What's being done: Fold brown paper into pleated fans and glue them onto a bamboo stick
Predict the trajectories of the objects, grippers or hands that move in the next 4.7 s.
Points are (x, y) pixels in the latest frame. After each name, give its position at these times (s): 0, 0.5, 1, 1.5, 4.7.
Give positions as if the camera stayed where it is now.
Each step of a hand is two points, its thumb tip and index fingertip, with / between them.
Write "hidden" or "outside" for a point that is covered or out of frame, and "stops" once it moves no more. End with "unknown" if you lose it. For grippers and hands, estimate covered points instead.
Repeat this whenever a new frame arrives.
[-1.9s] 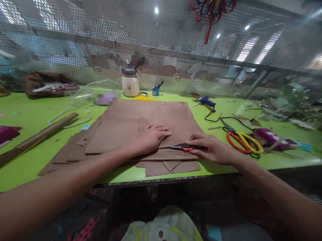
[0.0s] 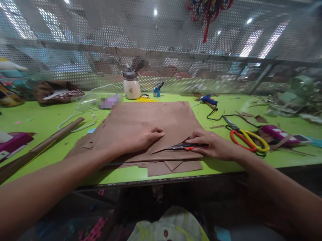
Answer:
red-handled knife: (190, 147) (182, 150) (173, 152) (195, 116) hidden
folded brown paper sheet: (167, 138) (165, 138) (165, 138) (167, 139) (164, 124)
right hand: (195, 151)/(184, 145) (187, 154)/(177, 149) (181, 156)/(172, 151) (197, 122)/(194, 118) (181, 122)/(176, 109)

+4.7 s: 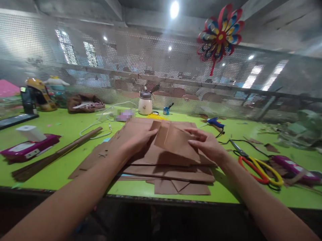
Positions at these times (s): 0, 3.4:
folded brown paper sheet: (175, 141) (173, 166)
stack of large brown paper sheets: (157, 147) (158, 135)
right hand: (191, 141)/(187, 129) (186, 163)/(175, 160)

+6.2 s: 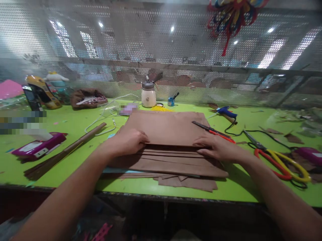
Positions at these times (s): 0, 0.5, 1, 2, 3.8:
right hand: (199, 152)/(193, 147) (196, 161)/(190, 150) (188, 159)/(188, 156) (176, 161)/(174, 152) (178, 157)/(175, 151)

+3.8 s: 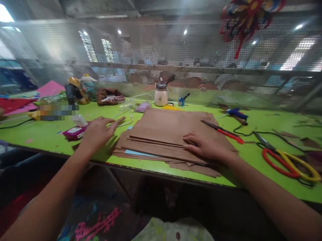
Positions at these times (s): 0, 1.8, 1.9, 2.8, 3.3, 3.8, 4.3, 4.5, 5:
folded brown paper sheet: hidden (188, 155) (188, 155) (190, 149) (191, 154) (193, 146) (192, 138) stops
stack of large brown paper sheets: (172, 131) (175, 126) (175, 125) (174, 124) (174, 123) (173, 123) (172, 124) stops
left hand: (120, 125)/(119, 123) (186, 144)/(185, 144) (186, 142)/(187, 143) (184, 139)/(189, 138) (183, 138)/(192, 134) (184, 140)/(189, 138) (177, 146)/(189, 138) (183, 144)/(188, 141) (184, 141)/(182, 143)
right hand: (187, 146)/(184, 142) (209, 162)/(204, 158) (205, 160)/(201, 157) (212, 157)/(207, 157) (218, 166)/(209, 165) (214, 154)/(208, 153) (211, 138)/(210, 140) (212, 138)/(210, 139) (209, 163)/(198, 156)

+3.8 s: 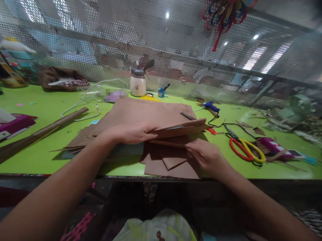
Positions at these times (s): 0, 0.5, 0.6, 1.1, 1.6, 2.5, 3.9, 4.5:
folded brown paper sheet: (170, 144) (168, 135) (170, 135) (171, 134) hidden hidden hidden hidden
small folded brown paper square: (174, 159) (174, 159) (174, 159) (172, 156) (202, 138) (163, 118) (163, 125) (161, 123)
stack of large brown paper sheets: (149, 118) (148, 119) (148, 119) (146, 119) (144, 120) (143, 123) stops
left hand: (160, 138)/(166, 135) (152, 146)/(166, 135) (159, 144)/(165, 138) (161, 139)/(159, 141) (159, 161)/(164, 145) unknown
right hand: (191, 151)/(185, 150) (189, 134)/(187, 136) (189, 134)/(188, 135) (186, 161)/(175, 154) (211, 147)/(204, 141) (170, 126)/(165, 120) (171, 135)/(168, 130) (169, 131)/(165, 126)

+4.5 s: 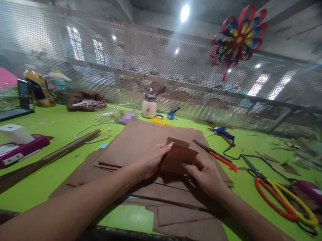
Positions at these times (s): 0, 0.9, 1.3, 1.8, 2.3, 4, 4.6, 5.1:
red-handled knife: (214, 155) (214, 155) (214, 155) (214, 155) (214, 155) (220, 161) (206, 171) (203, 175)
small folded brown paper square: (178, 158) (176, 159) (175, 157) (174, 159) (174, 159) (178, 151) (176, 165) (176, 167)
left hand: (176, 146)/(182, 151) (173, 144)/(179, 145) (172, 142)/(179, 144) (178, 159)/(178, 147) (175, 150)/(171, 139) (174, 146)/(173, 135) (173, 155)/(174, 147) (173, 162)/(174, 162)
right hand: (185, 165)/(180, 158) (185, 160)/(187, 153) (184, 160)/(187, 159) (184, 163)/(182, 159) (183, 164)/(181, 160) (223, 169)/(212, 158) (204, 177)/(195, 169) (204, 180)/(194, 173)

